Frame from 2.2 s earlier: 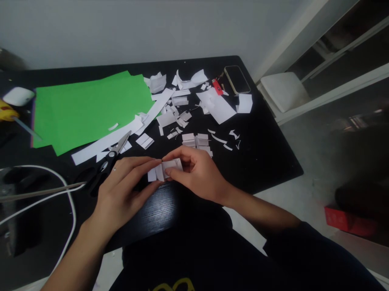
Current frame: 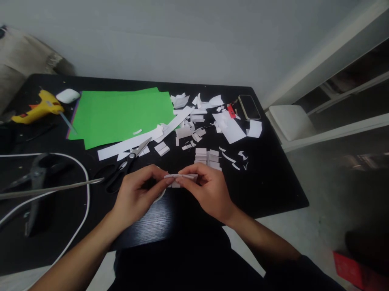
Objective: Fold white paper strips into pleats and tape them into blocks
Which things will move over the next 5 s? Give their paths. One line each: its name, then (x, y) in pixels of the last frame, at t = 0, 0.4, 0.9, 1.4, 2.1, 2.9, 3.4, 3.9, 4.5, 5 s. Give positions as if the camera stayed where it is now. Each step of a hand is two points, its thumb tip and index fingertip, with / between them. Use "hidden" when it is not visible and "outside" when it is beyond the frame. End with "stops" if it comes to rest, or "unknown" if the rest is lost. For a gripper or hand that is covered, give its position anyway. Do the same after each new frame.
folded white paper strip block: (181, 177) (179, 180) (174, 184) (172, 187) (174, 192) (174, 188) (179, 184) (180, 183) (180, 180) (180, 180)
white tape roll: (159, 196) (159, 196) (159, 196) (159, 196) (159, 196) (159, 196) (159, 196) (159, 196) (159, 196) (147, 189)
left hand: (171, 179)/(167, 180) (170, 180)/(166, 183) (163, 184)/(170, 184) (172, 177)/(169, 183) (176, 178)/(168, 190) (176, 177)/(169, 193) (172, 176)/(170, 174) (153, 178)/(151, 176) (144, 156)/(144, 157) (148, 172)/(148, 176)
right hand: (176, 178)/(178, 176) (174, 183)/(177, 179) (179, 184)/(180, 185) (172, 190)/(178, 186) (176, 181)/(178, 175) (181, 180)/(176, 170) (186, 178)/(185, 170) (188, 177)/(182, 178) (167, 166)/(159, 162) (169, 167)/(165, 170)

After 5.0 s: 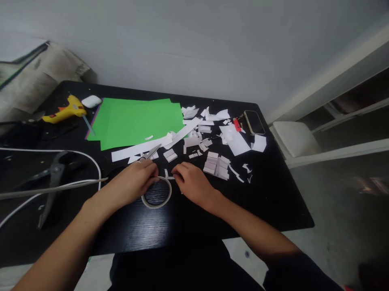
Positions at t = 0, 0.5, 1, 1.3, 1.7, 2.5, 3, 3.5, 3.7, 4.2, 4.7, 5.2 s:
white tape roll: (156, 192) (166, 166) (171, 160) (171, 160) (174, 163) (172, 175) (169, 178) (170, 180) (170, 179) (170, 175) (172, 180) (175, 178)
black-handled scissors: (150, 154) (150, 154) (150, 154) (150, 154) (150, 154) (150, 154) (150, 154) (150, 154) (150, 154) (150, 154) (150, 154) (136, 164)
left hand: (155, 176)/(155, 180) (155, 162)/(152, 157) (161, 163)/(162, 159) (160, 161)/(161, 154) (167, 174)/(169, 174) (172, 185)/(173, 182) (174, 183)/(171, 188) (175, 183)/(169, 192) (175, 181)/(170, 189) (173, 179)/(170, 186) (173, 178)/(171, 185) (129, 173)/(123, 174)
right hand: (175, 174)/(171, 176) (173, 176)/(174, 165) (185, 164)/(181, 158) (181, 167)/(179, 160) (179, 163)/(179, 159) (169, 192)/(166, 170) (168, 192)/(171, 175) (168, 194)/(172, 178) (169, 191)/(173, 178) (170, 187)/(169, 175) (168, 203)/(166, 165) (169, 200)/(171, 162)

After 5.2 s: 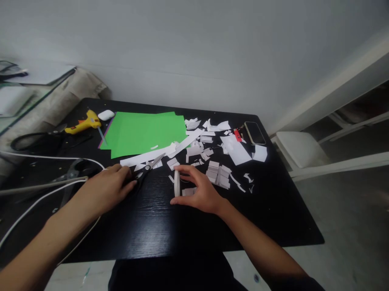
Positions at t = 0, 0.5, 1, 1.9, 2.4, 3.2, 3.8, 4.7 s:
black-handled scissors: (142, 171) (141, 171) (136, 169) hidden hidden (141, 178) (140, 176) (134, 186)
left hand: (136, 180)/(129, 180) (127, 185)/(124, 181) (124, 190)/(122, 174) unknown

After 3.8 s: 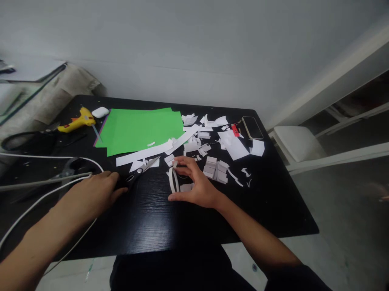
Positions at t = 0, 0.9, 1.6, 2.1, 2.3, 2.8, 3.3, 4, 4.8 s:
black-handled scissors: (136, 173) (127, 183) stops
small folded white paper piece: (170, 160) (170, 160) (171, 160) (177, 167) (177, 169) (179, 170) stops
left hand: (125, 185)/(118, 186) (166, 159)/(165, 157) (170, 161)/(160, 153) (174, 167)/(165, 157) (175, 170)/(165, 156) (170, 166)/(170, 170) (175, 170)/(175, 174) (174, 169)/(173, 174) (178, 171)/(173, 176)
right hand: (169, 204)/(174, 161) (168, 197)/(169, 165) (176, 179)/(168, 168) (184, 167)/(178, 164) (181, 168)/(178, 163) (178, 169)/(183, 167) (179, 170)/(182, 166) (178, 172)/(182, 165) (181, 168)/(184, 163)

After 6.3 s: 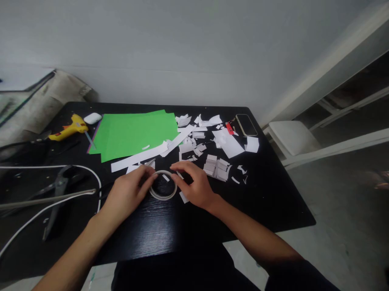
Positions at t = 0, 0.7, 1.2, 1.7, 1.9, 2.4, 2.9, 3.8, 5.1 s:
white tape roll: (163, 185) (161, 176) (164, 176) (162, 179) (159, 180) (156, 183) (157, 185) (162, 186) (163, 184)
left hand: (156, 177)/(155, 177) (152, 183)/(153, 178) (159, 190)/(161, 184) (166, 192)/(167, 184) (166, 191)/(167, 185) (165, 193)/(166, 189) (163, 194)/(165, 191) (164, 196)/(166, 195) (166, 185)/(165, 188)
right hand: (174, 175)/(169, 169) (174, 174)/(172, 168) (175, 168)/(177, 166) (172, 187)/(166, 170) (167, 198)/(162, 173) (166, 199)/(164, 183) (164, 200)/(165, 184) (164, 200)/(167, 188) (162, 203)/(163, 174)

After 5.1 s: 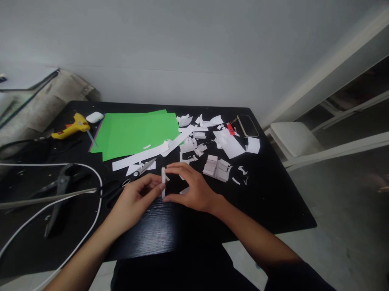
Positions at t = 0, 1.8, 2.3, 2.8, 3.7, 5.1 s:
white tape roll: (163, 184) (171, 179) (170, 181) (171, 181) (167, 188) (167, 189)
black-handled scissors: (129, 179) (121, 178) (127, 182) (134, 187) (136, 176) (122, 186)
left hand: (166, 185)/(166, 187) (118, 202)/(109, 182) unknown
right hand: (162, 202)/(164, 173) (166, 200)/(167, 165) (166, 200)/(165, 166) (167, 200)/(164, 168) (156, 206)/(154, 177) (188, 172)/(177, 163)

